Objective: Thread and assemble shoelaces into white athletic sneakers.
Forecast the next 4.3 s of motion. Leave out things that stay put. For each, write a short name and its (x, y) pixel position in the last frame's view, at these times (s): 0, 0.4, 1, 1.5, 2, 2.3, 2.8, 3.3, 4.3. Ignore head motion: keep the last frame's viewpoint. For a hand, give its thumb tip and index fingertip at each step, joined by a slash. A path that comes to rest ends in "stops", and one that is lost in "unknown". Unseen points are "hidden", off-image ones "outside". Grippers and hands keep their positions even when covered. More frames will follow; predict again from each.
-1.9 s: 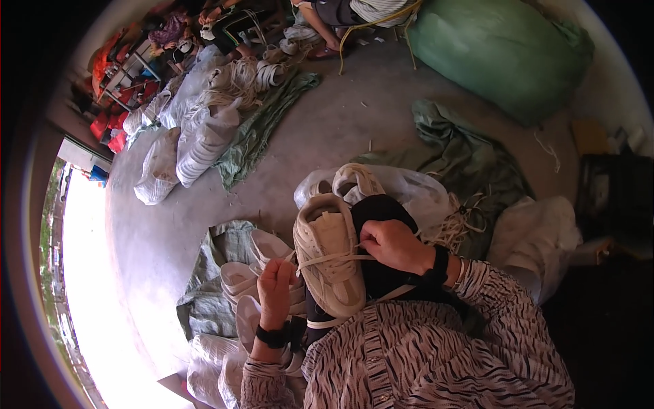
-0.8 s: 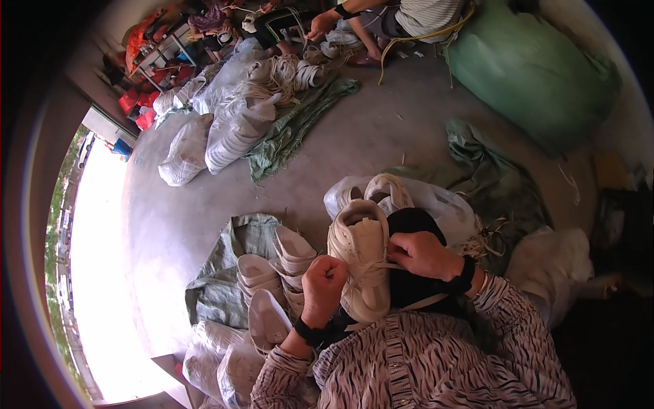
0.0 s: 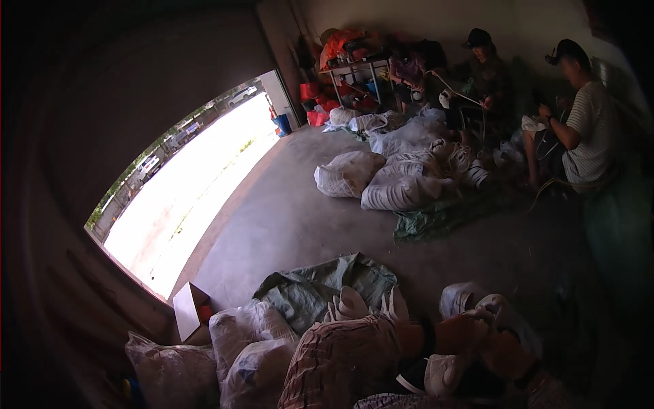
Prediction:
white sneaker upper: (450, 366) (451, 365) (464, 349) (457, 351) (462, 350) (456, 349) (461, 351) (467, 349) (458, 350)
white flat shoelace: (441, 358) (444, 355) (475, 351) (470, 357) (474, 357) (476, 360) (477, 356) (475, 362) (458, 359)
left hand: (474, 341)/(479, 334) (472, 332)/(485, 323) (463, 334)/(468, 330) (452, 341)/(456, 336) (462, 341)/(468, 335) (461, 352)/(465, 346) (463, 346)/(466, 341) (470, 360)/(486, 351) (457, 341)/(456, 337)
right hand: (481, 354)/(479, 347) (475, 346)/(471, 335) (510, 328)/(503, 330) (497, 343)/(491, 339) (500, 341)/(496, 335) (501, 340)/(498, 336) (491, 334)/(488, 333) (478, 342)/(479, 339) (469, 347)/(467, 351)

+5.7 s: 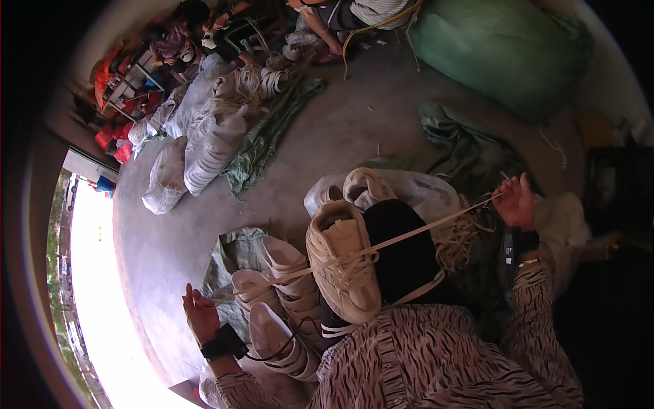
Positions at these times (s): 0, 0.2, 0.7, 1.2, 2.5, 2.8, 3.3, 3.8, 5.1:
left hand: (183, 294)/(190, 283) (307, 289)/(311, 280) (325, 281)/(327, 276) (331, 262)/(330, 250) (254, 265)/(257, 266) (285, 267)/(278, 250) (323, 272)/(328, 277) (324, 271)/(327, 276) (338, 260)/(339, 252)
right hand: (517, 175)/(512, 181) (441, 193)/(430, 192) (380, 247)/(371, 242) (409, 228)/(411, 227) (421, 242)/(423, 241) (453, 217)/(448, 199) (376, 249)/(382, 246) (370, 248)/(373, 245) (365, 244)/(370, 239)

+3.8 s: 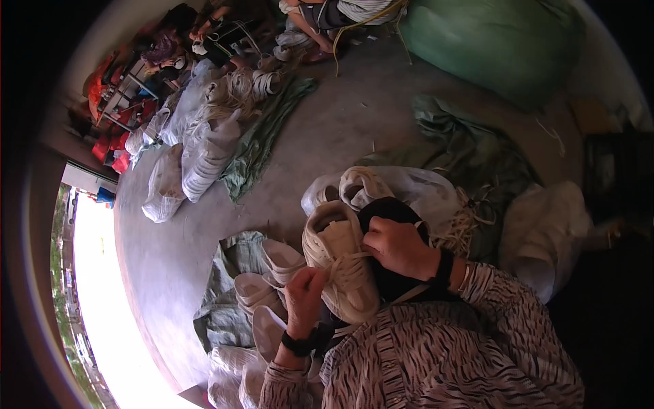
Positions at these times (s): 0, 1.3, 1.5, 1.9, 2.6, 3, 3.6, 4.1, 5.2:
white flat shoelace: (345, 263) (351, 266) (358, 252) (369, 249) (345, 262) (342, 271) (346, 262) (364, 242) (349, 253)
left hand: (321, 274)/(325, 279) (334, 263)/(335, 255) (351, 262)/(354, 253) (368, 262)/(363, 259) (327, 267)/(325, 253) (327, 265)/(318, 251) (341, 267)/(333, 263) (330, 255)/(327, 248) (185, 290)/(185, 280)
right hand: (366, 249)/(369, 246) (361, 245)/(366, 240) (352, 185)/(351, 191) (370, 224)/(376, 225) (399, 197)/(389, 190) (336, 257)/(327, 252) (381, 259)/(386, 263) (570, 73)/(574, 77) (450, 186)/(446, 183)

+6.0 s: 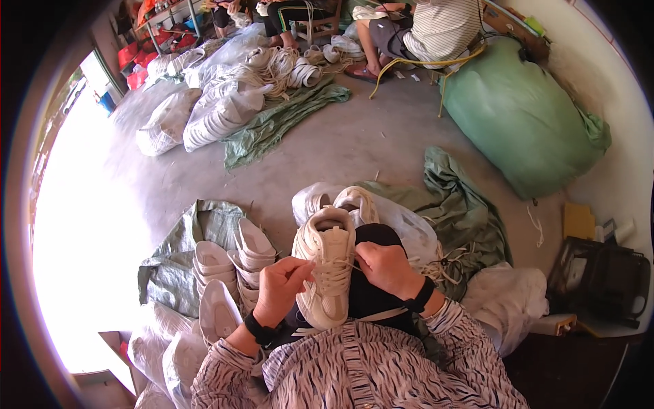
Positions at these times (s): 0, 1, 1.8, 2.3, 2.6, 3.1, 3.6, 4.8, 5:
white flat shoelace: (333, 268) (337, 270) (337, 268) (333, 267) (331, 267) (327, 273) (352, 257) (330, 256) (330, 257)
left hand: (306, 269)/(310, 263) (315, 258)/(311, 260) (316, 256)/(312, 258) (315, 262)/(313, 254) (329, 240)/(322, 247) (328, 235)/(331, 234) (356, 248)/(365, 245) (229, 231)/(244, 228) (202, 232)/(214, 221)
right hand: (358, 256)/(364, 253) (362, 259)/(361, 256) (363, 257)/(361, 251) (356, 259)/(356, 253) (346, 249)/(347, 245) (323, 248)/(327, 246) (404, 217)/(405, 212) (376, 251)/(375, 255) (375, 250)/(373, 254)

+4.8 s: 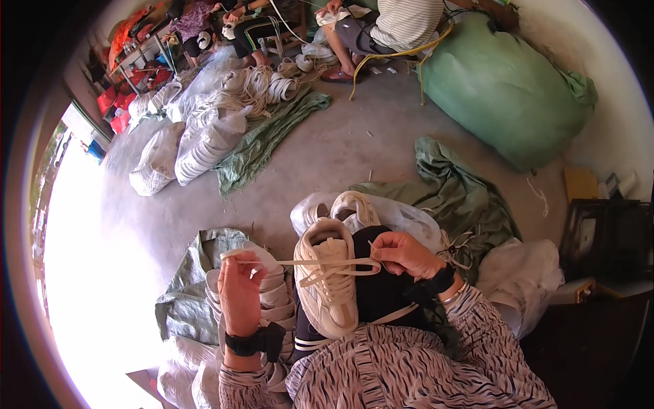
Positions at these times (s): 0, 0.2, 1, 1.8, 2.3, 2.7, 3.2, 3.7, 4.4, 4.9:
white flat shoelace: (329, 266) (329, 267) (330, 269) (333, 274) (326, 272) (326, 276) (332, 272) (333, 276) (331, 281) (334, 270)
left hand: (228, 259)/(242, 254) (204, 263)/(214, 251) (255, 265)/(261, 265) (306, 283)/(306, 283) (203, 253)/(209, 242) (257, 258)/(252, 237) (301, 268)/(305, 269) (309, 269)/(310, 274) (317, 260)/(310, 269) (309, 258)/(309, 271)
right hand: (374, 253)/(374, 258) (373, 252)/(372, 257) (367, 245)/(365, 241) (353, 258)/(357, 253) (353, 252)/(343, 244) (342, 252)/(345, 249) (358, 203)/(368, 210) (347, 250)/(355, 246) (325, 260)/(320, 255) (381, 216)/(382, 218)

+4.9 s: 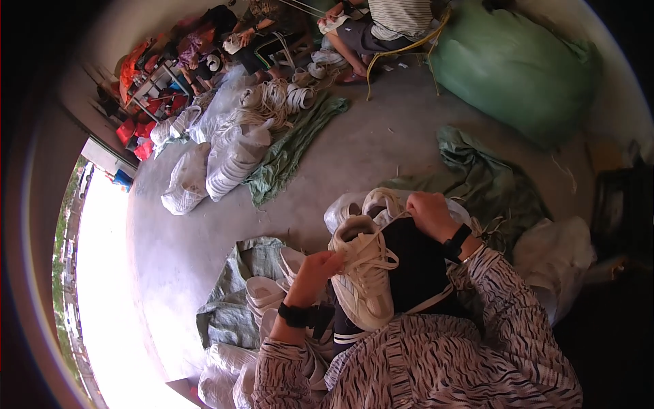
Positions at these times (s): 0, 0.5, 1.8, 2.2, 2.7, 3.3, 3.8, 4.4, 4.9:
white sneaker upper: (361, 272) (350, 277) (300, 343) (220, 314) (284, 327) (280, 316) stops
white flat shoelace: (368, 265) (351, 268) hidden hidden hidden hidden hidden hidden hidden
white sneaker upper: (382, 204) (382, 204) (382, 204) (382, 204) (382, 204) (382, 204) (382, 204) (382, 204) (377, 233)
left hand: (342, 255)/(344, 268) (298, 243)/(308, 243) (256, 315)/(284, 305) (258, 339)/(249, 330) (312, 347)/(304, 345) (341, 372)/(330, 357) (321, 289)/(309, 271) (332, 309)/(343, 300) (327, 314)/(340, 307)
right hand: (408, 209)/(410, 211) (381, 255)/(367, 243) (320, 335)/(280, 288) (359, 313)/(338, 297) (363, 312)/(348, 301) (363, 311)/(348, 301) (415, 269)/(407, 246) (402, 206)/(405, 204) (379, 247)/(381, 236)

